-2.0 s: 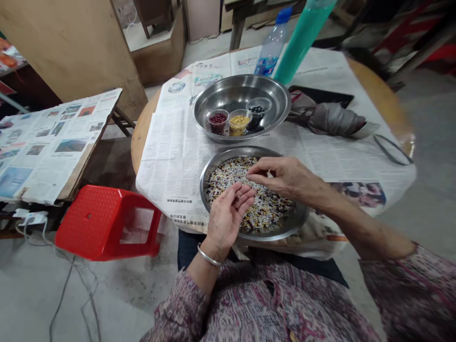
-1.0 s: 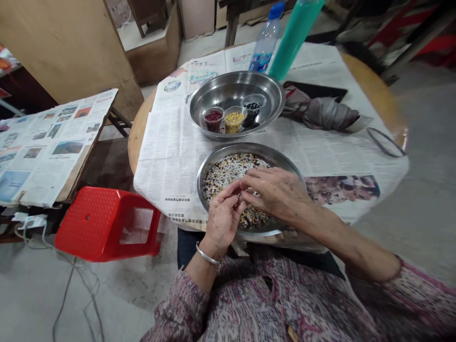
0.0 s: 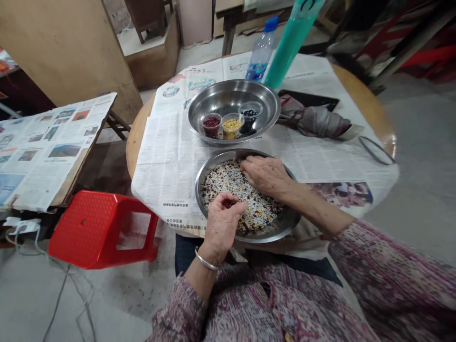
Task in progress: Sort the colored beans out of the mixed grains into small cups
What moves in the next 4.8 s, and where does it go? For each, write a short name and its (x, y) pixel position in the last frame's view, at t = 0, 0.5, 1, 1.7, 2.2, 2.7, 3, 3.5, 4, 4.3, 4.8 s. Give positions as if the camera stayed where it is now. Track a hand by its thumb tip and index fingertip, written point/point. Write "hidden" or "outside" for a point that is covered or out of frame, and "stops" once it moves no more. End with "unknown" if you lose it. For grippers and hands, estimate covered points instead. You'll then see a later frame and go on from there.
left hand: (251, 202)/(235, 199) (251, 198)/(238, 202) (230, 188)/(233, 199) (231, 192)/(234, 195) (225, 191)/(232, 197) (229, 190)/(234, 197) (229, 191)/(235, 198) (230, 190)/(235, 192) stops
right hand: (245, 169)/(244, 173) (254, 175)/(250, 176) (253, 163)/(249, 165) (240, 190)/(233, 190) (255, 174)/(249, 175) (250, 177)/(243, 178) (245, 178)/(242, 183) (250, 178)/(248, 182) (247, 178)/(241, 179) (241, 182)/(235, 185) (245, 184)/(243, 186)

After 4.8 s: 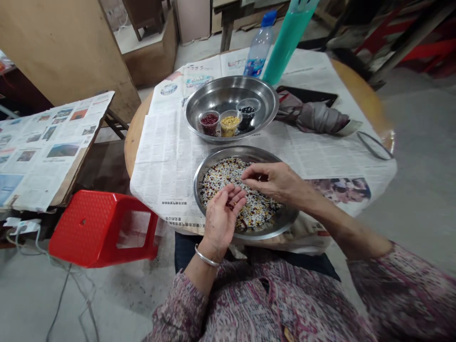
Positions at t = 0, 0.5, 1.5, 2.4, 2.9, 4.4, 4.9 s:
left hand: (228, 189)/(234, 187) (225, 190)/(228, 192) (224, 190)/(228, 195) (227, 189)/(232, 192) (230, 187)/(232, 191) (235, 188)/(236, 191) (237, 185)/(232, 197)
right hand: (243, 181)/(241, 183) (241, 185)/(239, 189) (232, 179)/(229, 182) (258, 184)/(253, 188) (257, 185)/(254, 190) (247, 186)/(242, 189) (250, 181)/(247, 183)

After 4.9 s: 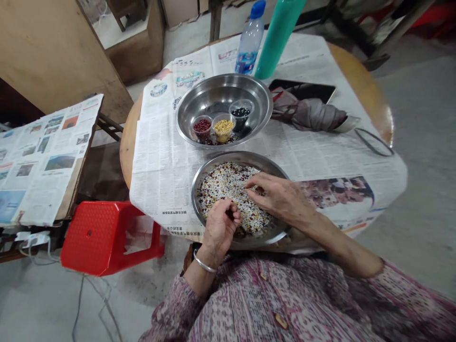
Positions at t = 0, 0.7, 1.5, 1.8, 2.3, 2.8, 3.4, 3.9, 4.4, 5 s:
left hand: (234, 197)/(230, 208) (230, 198)/(233, 203) (230, 197)/(233, 202) (230, 197)/(233, 201) (230, 197)/(236, 197) (225, 195)/(227, 205) (226, 196)/(228, 205) (225, 197)/(229, 205) (227, 197)/(237, 194) (219, 196)/(234, 194)
right hand: (247, 189)/(245, 190) (245, 199)/(247, 203) (254, 193)/(248, 195) (250, 195)/(247, 199) (258, 192)/(248, 187) (256, 198)/(253, 202) (254, 185)/(250, 185) (256, 181)/(249, 182) (245, 197)/(234, 197) (250, 209)/(245, 212)

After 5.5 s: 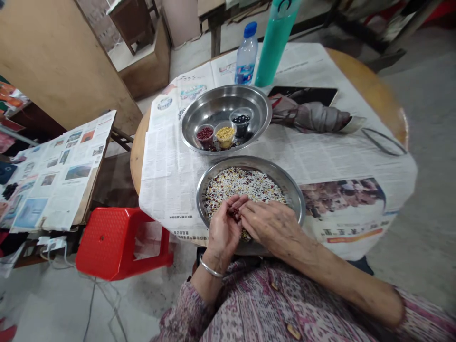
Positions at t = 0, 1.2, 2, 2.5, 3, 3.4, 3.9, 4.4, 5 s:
left hand: (226, 199)/(238, 197) (197, 106)/(209, 119) (206, 125)/(212, 117) (209, 130)/(215, 114) (209, 124)/(218, 120) (206, 127)/(220, 121) (209, 121)/(214, 117) (225, 165)/(216, 169) (227, 197)/(223, 196)
right hand: (250, 218)/(239, 218) (267, 199)/(263, 203) (267, 198)/(263, 203) (266, 198)/(263, 203) (266, 199)/(262, 203) (267, 198)/(262, 203) (266, 198)/(263, 203) (229, 126)/(229, 129) (265, 193)/(256, 193)

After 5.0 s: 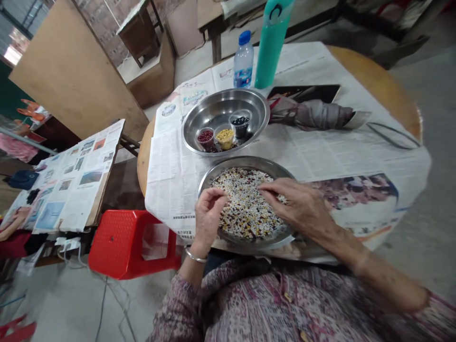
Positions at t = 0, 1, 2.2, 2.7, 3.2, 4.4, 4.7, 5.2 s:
left hand: (226, 196)/(223, 195) (241, 210)/(247, 209) (236, 194)/(242, 196) (248, 203)/(245, 195) (245, 200)/(249, 197) (239, 205)/(245, 200) (241, 203)/(244, 198) (239, 205)/(243, 193)
right hand: (264, 192)/(256, 192) (284, 204)/(277, 203) stops

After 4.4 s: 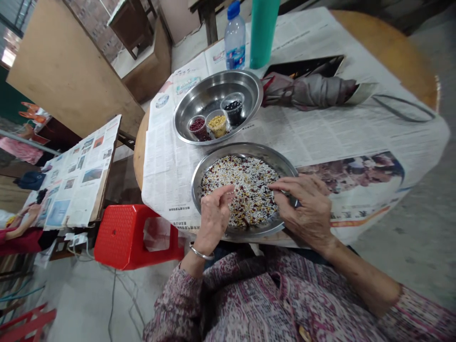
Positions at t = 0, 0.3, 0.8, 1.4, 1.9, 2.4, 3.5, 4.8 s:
left hand: (231, 194)/(237, 189) (232, 192)/(235, 186) (229, 194)/(234, 182) (236, 207)/(236, 185) (233, 205)/(233, 184) (231, 204)/(232, 182) (221, 191)/(232, 183) (229, 190)/(232, 184)
right hand: (276, 190)/(268, 189) (276, 190)/(269, 189) (275, 191)/(268, 190) (241, 199)/(237, 197) (241, 196)/(237, 198) (247, 192)/(241, 191) (237, 196)/(234, 198) (239, 191)/(236, 194)

